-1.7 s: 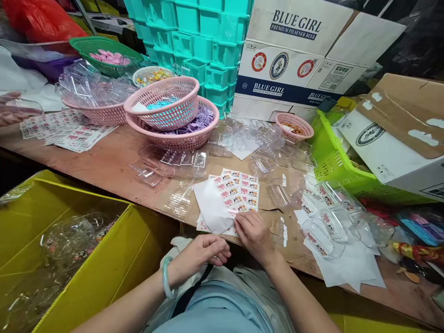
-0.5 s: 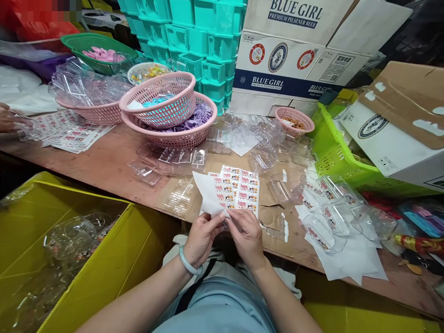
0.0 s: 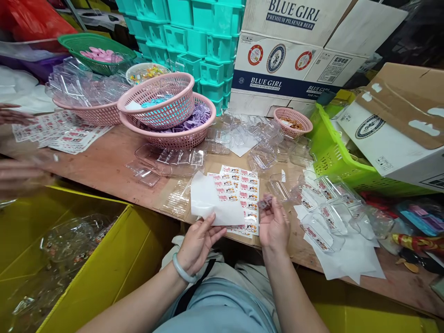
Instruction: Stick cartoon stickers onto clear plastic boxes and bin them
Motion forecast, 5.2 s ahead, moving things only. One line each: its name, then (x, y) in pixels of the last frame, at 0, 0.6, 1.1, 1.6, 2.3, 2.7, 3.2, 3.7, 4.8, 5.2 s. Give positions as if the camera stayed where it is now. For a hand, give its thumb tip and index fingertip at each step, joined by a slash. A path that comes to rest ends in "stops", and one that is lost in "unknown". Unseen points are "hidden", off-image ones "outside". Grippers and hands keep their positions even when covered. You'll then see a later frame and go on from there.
partly used cartoon sticker sheet: (216, 199) (225, 201) stops
clear plastic box: (279, 189) (279, 189) (280, 189) (247, 205) (241, 210) (241, 210) (241, 204) stops
cartoon sticker: (264, 203) (250, 217) (257, 218) (246, 209) (245, 208) (244, 208) (246, 208) (248, 209) (244, 208) (244, 208)
left hand: (215, 215)/(219, 214) (246, 217)/(247, 222) (254, 211)/(254, 214) (243, 194)/(249, 201) (235, 203)/(236, 192) (236, 205)/(237, 192) (242, 207)/(238, 195) (237, 204)/(237, 196) stops
right hand: (273, 200)/(268, 198) (257, 220)/(255, 209) (292, 187)/(302, 169) (259, 212)/(253, 208) (253, 207)/(252, 209) (249, 206)/(249, 210) (247, 207)/(248, 212) (249, 206)/(249, 213) (249, 205)/(250, 209) (247, 204)/(249, 208)

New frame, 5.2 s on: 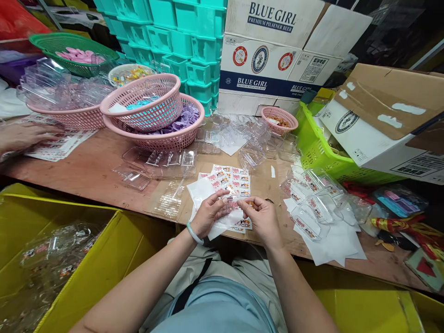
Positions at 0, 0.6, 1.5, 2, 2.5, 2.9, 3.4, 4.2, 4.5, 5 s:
partly used cartoon sticker sheet: (212, 201) (212, 201) (220, 203) (215, 205) (226, 212) (227, 212) (229, 212) (211, 205) stops
clear plastic box: (232, 203) (231, 200) (276, 183) stops
clear plastic box: (252, 158) (252, 158) (252, 158) (252, 158) (252, 158) (252, 158) (252, 158) (252, 158) (252, 158) (258, 139)
cartoon sticker: (236, 204) (232, 202) (274, 185) stops
cartoon sticker: hidden hidden hidden hidden (223, 185) (224, 180) (223, 185) (239, 184) (240, 182) (237, 188)
left hand: (227, 199)/(229, 192) (236, 201)/(229, 192) (213, 196)/(209, 180) (215, 188)/(214, 181) unknown
right hand: (238, 200)/(240, 204) (253, 197)/(271, 188) (242, 193)/(244, 183) (222, 205)/(223, 188) (216, 188)/(217, 181) (226, 182)/(221, 183) (220, 188)/(219, 183) (243, 187)/(241, 178) (243, 182)/(241, 178) (267, 144)/(275, 125)

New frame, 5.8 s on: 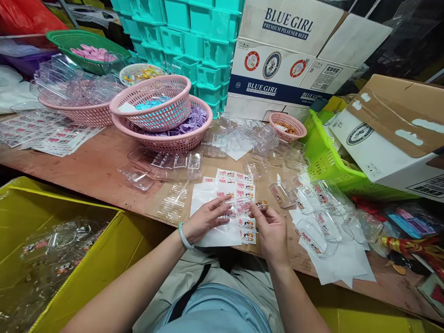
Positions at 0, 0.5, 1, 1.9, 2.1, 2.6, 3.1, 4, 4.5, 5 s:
clear plastic box: (237, 205) (238, 208) (239, 209) (241, 210) (238, 210) (237, 211) (238, 210) (252, 216) (291, 219) (286, 218)
cartoon sticker: (253, 206) (246, 212) (246, 213) (252, 219) (246, 216) (245, 215) (245, 216) (256, 217) (292, 222) (286, 220)
left hand: (229, 205)/(233, 197) (230, 201)/(235, 199) (229, 202)/(235, 200) (233, 206)/(236, 198) (232, 205)/(235, 198) (231, 205)/(235, 198) (238, 213)/(236, 199) (246, 220)/(241, 201) (248, 224)/(254, 207) (215, 199)/(214, 193)
right hand: (254, 206)/(251, 209) (246, 211)/(244, 211) (244, 211)/(242, 211) (247, 219)/(246, 219) (245, 213)/(243, 216) (244, 212)/(242, 217) (243, 212)/(243, 215) (252, 212)/(262, 200) (291, 225)/(300, 217) (222, 217)/(222, 201)

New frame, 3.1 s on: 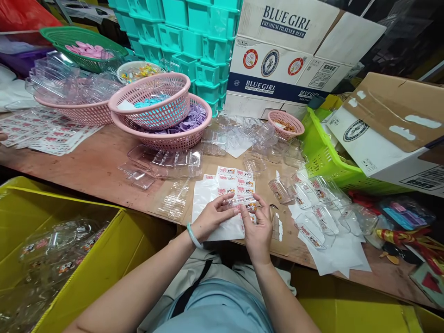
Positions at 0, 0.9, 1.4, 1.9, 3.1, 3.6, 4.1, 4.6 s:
partly used cartoon sticker sheet: (218, 211) (218, 211) (218, 211) (218, 215) (228, 225) (231, 206) stops
clear plastic box: (239, 203) (255, 210) (292, 212) (287, 210) stops
clear plastic box: (255, 166) (255, 166) (255, 166) (255, 166) (255, 166) (255, 166) (255, 166) (258, 153)
cartoon sticker: (246, 209) (254, 210) (289, 216) (283, 213) stops
cartoon sticker: hidden hidden hidden hidden (229, 198) (276, 184) (240, 186) (234, 191)
left hand: (239, 207)/(236, 195) (247, 214)/(241, 197) (248, 218)/(254, 203) (215, 196)/(214, 190) (229, 202)/(230, 179) (225, 193)/(223, 175) (236, 190)/(234, 186) (234, 187)/(236, 184)
right hand: (243, 207)/(244, 210) (253, 207)/(261, 195) (290, 219)/(298, 211) (223, 213)/(223, 197) (232, 200)/(228, 200) (270, 189)/(268, 185) (248, 183)/(245, 184) (256, 154)/(251, 140)

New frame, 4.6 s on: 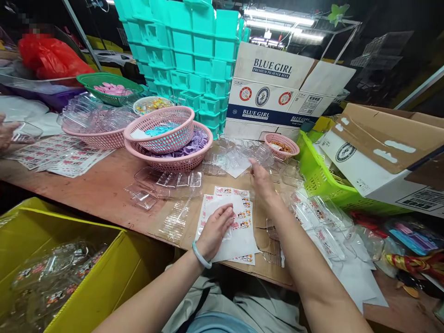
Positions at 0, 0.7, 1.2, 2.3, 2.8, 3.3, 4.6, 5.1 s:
clear plastic box: (255, 173) (237, 219) (233, 221) (232, 219) (240, 216) (297, 189) (323, 208) (323, 208)
cartoon sticker: (232, 212) (238, 217) (236, 220) (236, 220) (242, 224) (298, 192) (321, 208) (321, 208)
left hand: (232, 208)/(235, 205) (224, 218)/(222, 208) (225, 221)/(223, 209) (230, 223)/(224, 212) (236, 224)/(233, 208) (225, 231)/(226, 215) (223, 217)/(225, 209) (227, 216)/(227, 208)
right hand: (253, 175)/(248, 162) (254, 217)/(253, 219) (239, 217)/(239, 222) (238, 219)/(243, 230) (252, 219)/(250, 207) (288, 188)/(298, 183) (224, 225)/(228, 214) (250, 212)/(245, 211)

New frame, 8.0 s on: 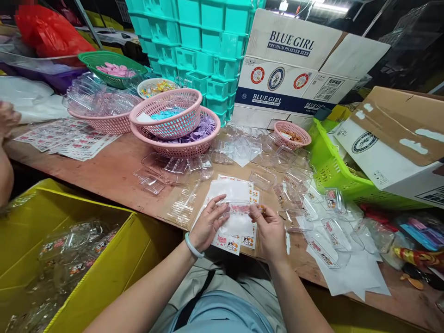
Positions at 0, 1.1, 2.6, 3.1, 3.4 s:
left hand: (225, 204)/(225, 196) (227, 206)/(226, 198) (226, 206)/(226, 198) (232, 209)/(228, 200) (236, 211)/(229, 201)
right hand: (250, 207)/(249, 209) (240, 209)/(238, 216) (239, 208)/(238, 216) (239, 208)/(239, 218) (241, 213)/(240, 214)

